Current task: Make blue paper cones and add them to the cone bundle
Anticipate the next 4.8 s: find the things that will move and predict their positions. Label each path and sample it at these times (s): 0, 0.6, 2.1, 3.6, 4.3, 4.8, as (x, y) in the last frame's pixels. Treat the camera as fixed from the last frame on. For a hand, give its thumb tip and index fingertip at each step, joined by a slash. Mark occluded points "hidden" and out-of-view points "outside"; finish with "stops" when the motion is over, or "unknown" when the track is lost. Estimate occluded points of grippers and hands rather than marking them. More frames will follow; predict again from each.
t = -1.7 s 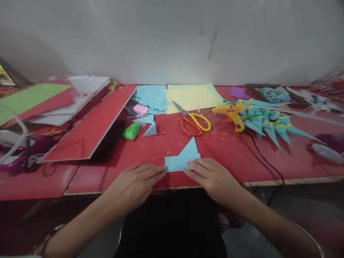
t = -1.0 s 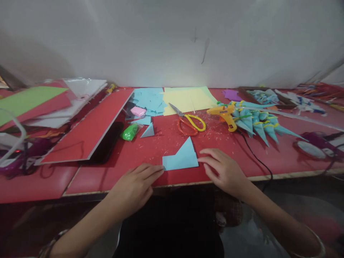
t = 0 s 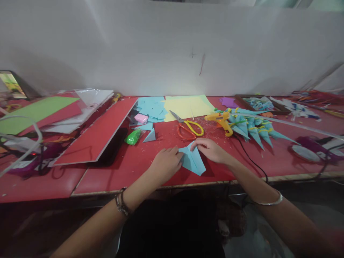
light blue square origami paper: (188, 158) (189, 159) (189, 161) (188, 163) (180, 159) (181, 156)
light blue paper strip: (197, 161) (197, 162) (201, 163) (186, 143) (144, 124) (144, 124)
left hand: (180, 161)/(181, 158) (181, 156)/(186, 147) (189, 159)/(188, 152) (182, 146)/(175, 154) (142, 111)/(140, 108) (167, 148)/(171, 136)
right hand: (198, 147)/(191, 153) (196, 151)/(191, 148) (199, 162)/(198, 153) (191, 149)/(188, 141) (190, 164)/(187, 151) (187, 164)/(186, 146)

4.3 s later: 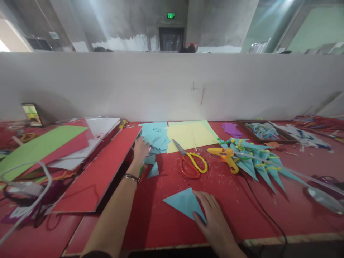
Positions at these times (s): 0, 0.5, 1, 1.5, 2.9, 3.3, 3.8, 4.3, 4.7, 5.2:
light blue square origami paper: (185, 204) (187, 201) (183, 195) (178, 215) (177, 202) (177, 201) (176, 201) (175, 201) (177, 197) (176, 201)
left hand: (148, 142)/(145, 138) (172, 190)/(176, 175) (163, 203)/(170, 188) (162, 244)/(178, 210) (166, 206)/(161, 212) (165, 202)/(161, 209) (165, 205)/(163, 201) (159, 209)/(169, 200) stops
right hand: (196, 210)/(193, 193) (193, 209)/(192, 187) (195, 204)/(189, 187) (185, 206)/(183, 211) (186, 202)/(192, 212) (186, 198)/(190, 205) (186, 198)/(190, 205) (187, 197)/(183, 188) (170, 219)/(161, 211) (200, 222)/(182, 213)

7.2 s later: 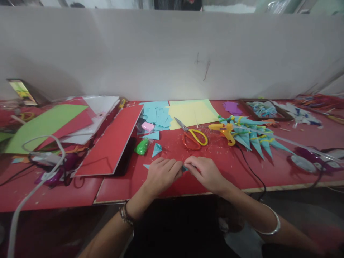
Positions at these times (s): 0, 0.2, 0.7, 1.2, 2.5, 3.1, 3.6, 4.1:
light blue square origami paper: (182, 168) (179, 173) (181, 173) (180, 181) (178, 177) (173, 163) stops
left hand: (179, 164)/(176, 171) (171, 164)/(170, 171) (152, 165)/(154, 163) (179, 174)/(171, 179) (166, 164)/(166, 170) (175, 169)/(175, 152) (169, 162)/(177, 152) (171, 163)/(176, 152)
right hand: (185, 165)/(185, 169) (185, 165)/(187, 171) (195, 164)/(196, 169) (183, 171)/(182, 173) (183, 166)/(186, 171) (187, 160)/(187, 167) (179, 164)/(181, 172) (179, 164)/(179, 170)

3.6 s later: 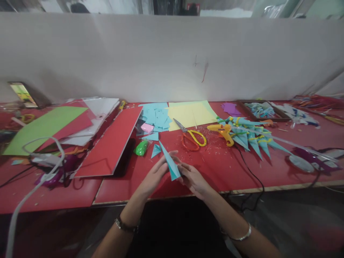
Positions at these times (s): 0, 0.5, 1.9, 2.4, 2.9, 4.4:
light blue square origami paper: (171, 165) (171, 164) (178, 170) (178, 165) (178, 159) (177, 156)
left hand: (167, 162)/(176, 152) (169, 163)/(175, 152) (172, 175)/(177, 174) (165, 161)/(166, 167) (172, 167)/(173, 160) (175, 160)/(173, 165)
right hand: (178, 165)/(179, 173) (178, 164)/(177, 171) (190, 160)/(185, 153) (198, 170)/(185, 162) (190, 160)/(191, 167) (190, 159)/(187, 163)

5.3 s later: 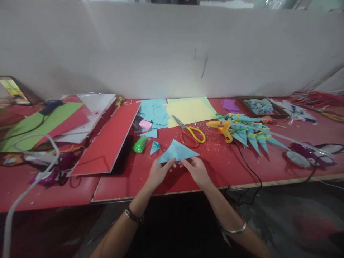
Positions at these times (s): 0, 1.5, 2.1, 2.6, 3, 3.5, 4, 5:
light blue square origami paper: (177, 152) (181, 163) (178, 162) (177, 163) (177, 162) (177, 161) (178, 160) (185, 171)
left hand: (176, 158)/(174, 166) (182, 170)/(180, 159) (178, 163)/(175, 166) (179, 164)/(177, 165) (179, 164)/(176, 161) (178, 162)/(177, 165) (180, 162)/(178, 169) (181, 174)/(174, 186)
right hand: (181, 159)/(179, 160) (177, 170)/(173, 166) (176, 172)/(172, 171) (182, 161)/(180, 158) (181, 162)/(181, 160) (181, 161)/(184, 154) (186, 157)/(184, 162) (182, 170)/(182, 172)

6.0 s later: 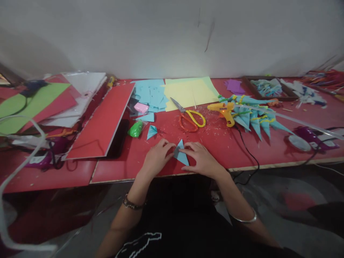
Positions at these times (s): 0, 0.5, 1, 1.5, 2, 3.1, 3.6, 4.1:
light blue square origami paper: (181, 153) (181, 153) (181, 153) (181, 154) (181, 155) (180, 148) stops
left hand: (172, 153)/(175, 147) (175, 158)/(176, 151) (175, 154)/(171, 155) (172, 152)/(171, 153) (170, 153)/(175, 149) (173, 153)/(172, 155) (173, 151)/(170, 154) (170, 152)/(174, 150)
right hand: (182, 168)/(178, 151) (181, 155)/(180, 154) (181, 149)/(185, 153) (184, 151)/(182, 148) (182, 169)/(177, 149) (180, 150)/(182, 153) (179, 148)/(183, 153) (181, 146)/(184, 149)

